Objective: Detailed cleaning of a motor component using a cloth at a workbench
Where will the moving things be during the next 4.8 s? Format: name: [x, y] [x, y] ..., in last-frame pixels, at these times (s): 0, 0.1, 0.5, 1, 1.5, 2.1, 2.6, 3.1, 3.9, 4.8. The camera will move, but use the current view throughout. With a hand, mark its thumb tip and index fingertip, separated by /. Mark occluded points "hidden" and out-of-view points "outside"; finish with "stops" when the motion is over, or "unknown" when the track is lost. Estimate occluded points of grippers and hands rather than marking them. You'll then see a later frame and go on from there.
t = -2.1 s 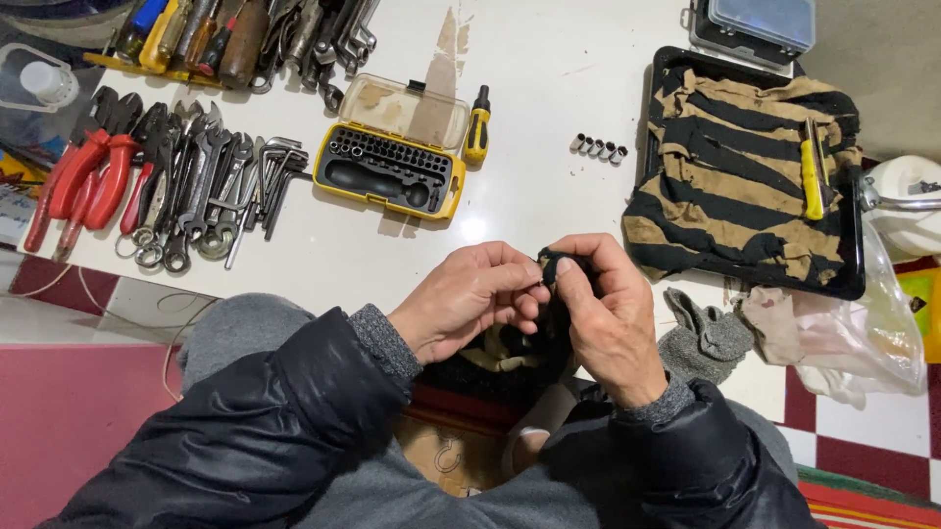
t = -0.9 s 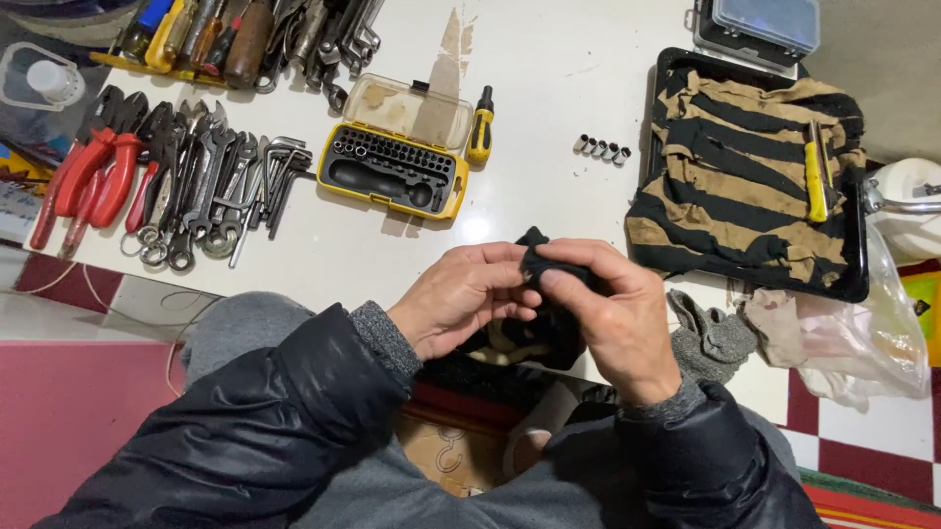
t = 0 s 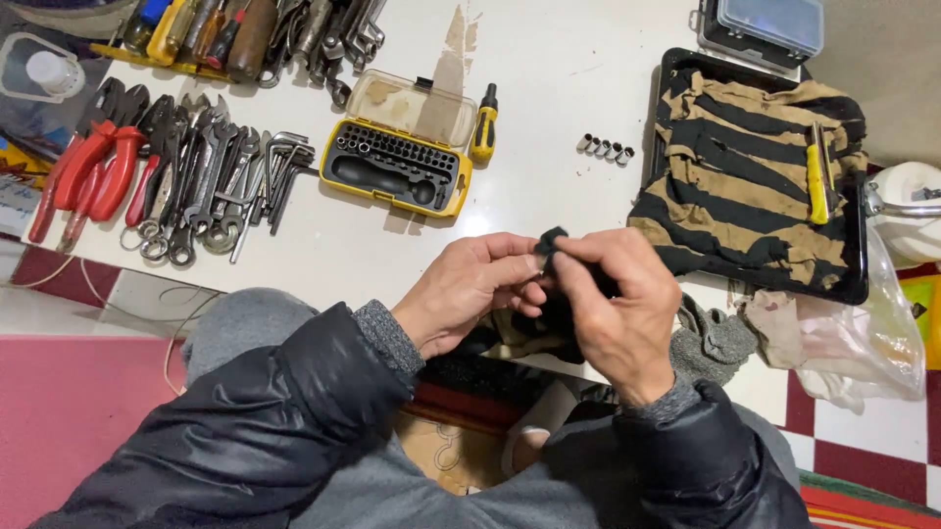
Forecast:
right hand: [561, 255]/[559, 242] [569, 247]/[566, 233] [563, 249]/[559, 235] [540, 268]/[536, 258] [548, 264]/[547, 241] [558, 256]/[555, 247] [555, 262]/[552, 251] [555, 251]/[551, 242] [581, 244]/[579, 234] [559, 249]/[555, 242]

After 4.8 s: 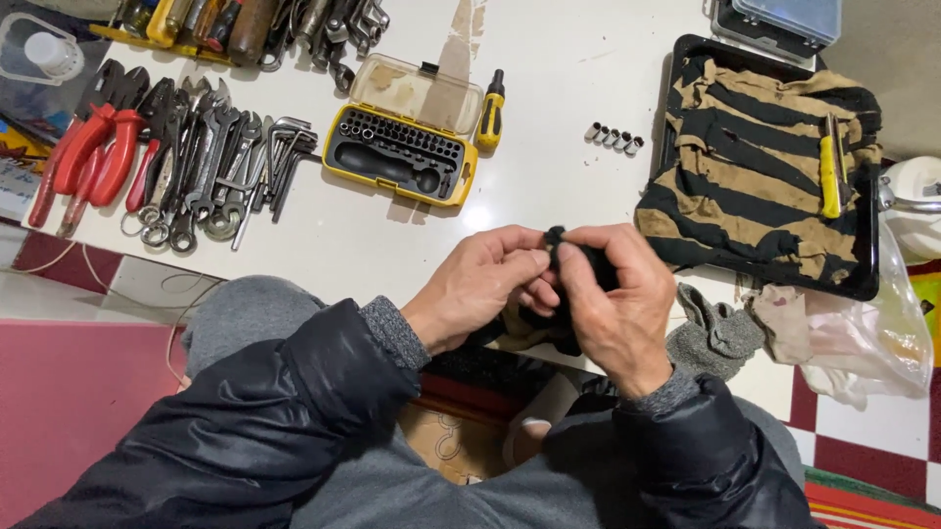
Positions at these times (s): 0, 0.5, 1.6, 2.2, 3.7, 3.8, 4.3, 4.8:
left hand: [545, 256]/[559, 250] [542, 247]/[559, 239] [537, 245]/[554, 244] [531, 258]/[535, 253] [541, 263]/[540, 268] [532, 264]/[536, 267] [531, 237]/[536, 239] [538, 243]/[546, 245]
right hand: [569, 243]/[565, 237] [571, 249]/[567, 229] [585, 245]/[576, 224] [551, 275]/[548, 249] [550, 287]/[550, 261] [548, 282]/[545, 261] [572, 259]/[567, 242] [564, 260]/[559, 241]

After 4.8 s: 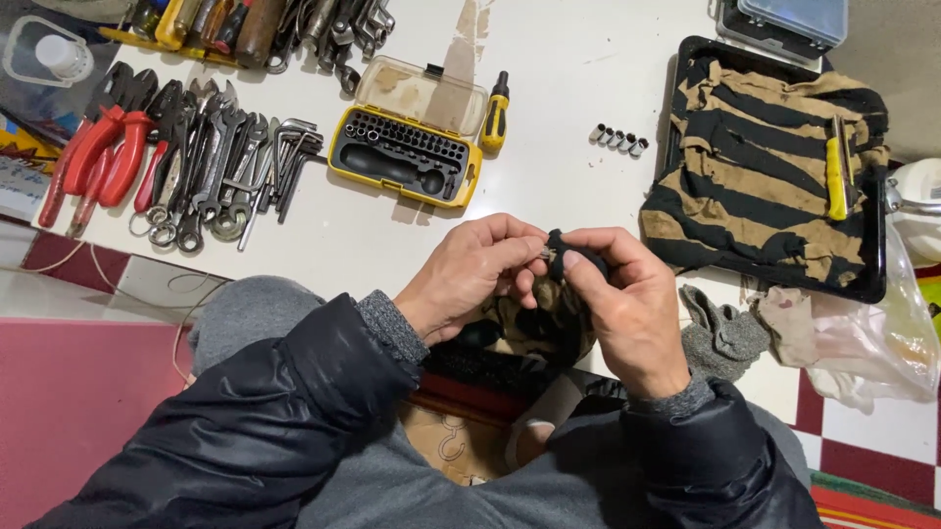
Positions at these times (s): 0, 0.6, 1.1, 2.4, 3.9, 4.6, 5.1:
black and tan striped cloth: [541, 314] [538, 317] [546, 320] [554, 295] [586, 301] stops
small chrome socket: [547, 254] [545, 264] [544, 272] hidden hidden [571, 129] [583, 126]
left hand: [542, 242]/[549, 245] [541, 241]/[546, 248] [545, 258]/[548, 270] [526, 244]/[528, 238] [575, 146]/[572, 138] [583, 140]/[587, 132] [595, 139]/[599, 108]
right hand: [567, 259]/[563, 241] [557, 273]/[556, 263] [560, 283]/[557, 268] [608, 242]/[595, 240] [589, 325]/[571, 291] stops

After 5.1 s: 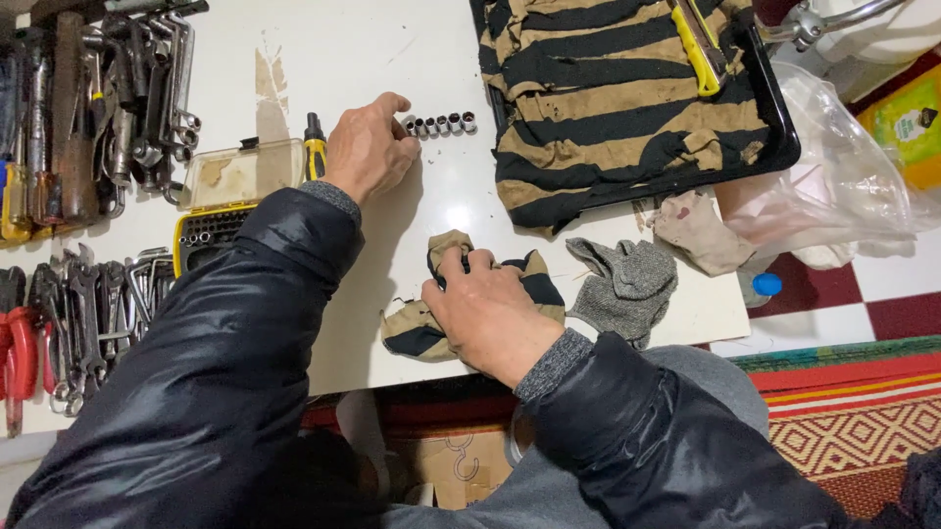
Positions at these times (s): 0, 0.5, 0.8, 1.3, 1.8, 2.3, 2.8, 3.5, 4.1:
black and tan striped cloth: [462, 297] [451, 294] [438, 302] [428, 301] [426, 300] [424, 303] [427, 302] [425, 302] [463, 298]
left hand: [407, 139]/[402, 105] [218, 165]/[229, 184] [143, 209]/[142, 203] [187, 235]/[181, 225] [194, 244]/[190, 236] [199, 240]/[195, 242] [198, 242]/[190, 248] [191, 241]/[187, 244] [205, 241]/[193, 247]
right hand: [472, 322]/[447, 292] [454, 321]/[436, 285] [449, 339]/[433, 288] [437, 343]/[423, 286] [438, 344]/[421, 286] [433, 345]/[420, 287] [448, 347]/[420, 287] [435, 343]/[418, 288] [275, 309]/[252, 265]

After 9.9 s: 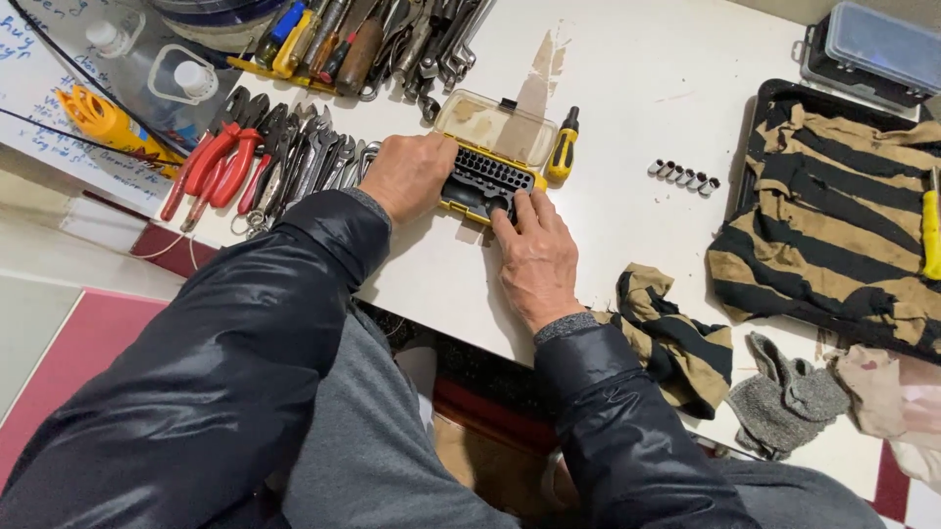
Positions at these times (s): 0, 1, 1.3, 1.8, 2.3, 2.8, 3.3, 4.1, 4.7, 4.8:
black and tan striped cloth: [672, 339] [672, 339] [672, 339] [636, 338] [660, 332] [646, 320] [677, 291] [636, 307] [634, 306] [641, 309]
small chrome socket: hidden [447, 151] [468, 124] [552, 180] [620, 270] [635, 276] [592, 240] hidden hidden hidden
left hand: [440, 160]/[441, 163] [446, 144]/[441, 142] [461, 123]/[466, 113] [545, 177]/[551, 174] [614, 264]/[619, 268] [632, 265]/[633, 272] [586, 233]/[587, 243] [604, 291]/[608, 294] stops
right hand: [509, 223]/[499, 218] [507, 226]/[499, 220] [506, 234]/[501, 218] [668, 385]/[681, 324] [676, 323]/[689, 282] [663, 367]/[676, 294] [779, 289]/[759, 258] [629, 300]/[628, 280] [607, 301]/[617, 281] [606, 292]/[615, 278]

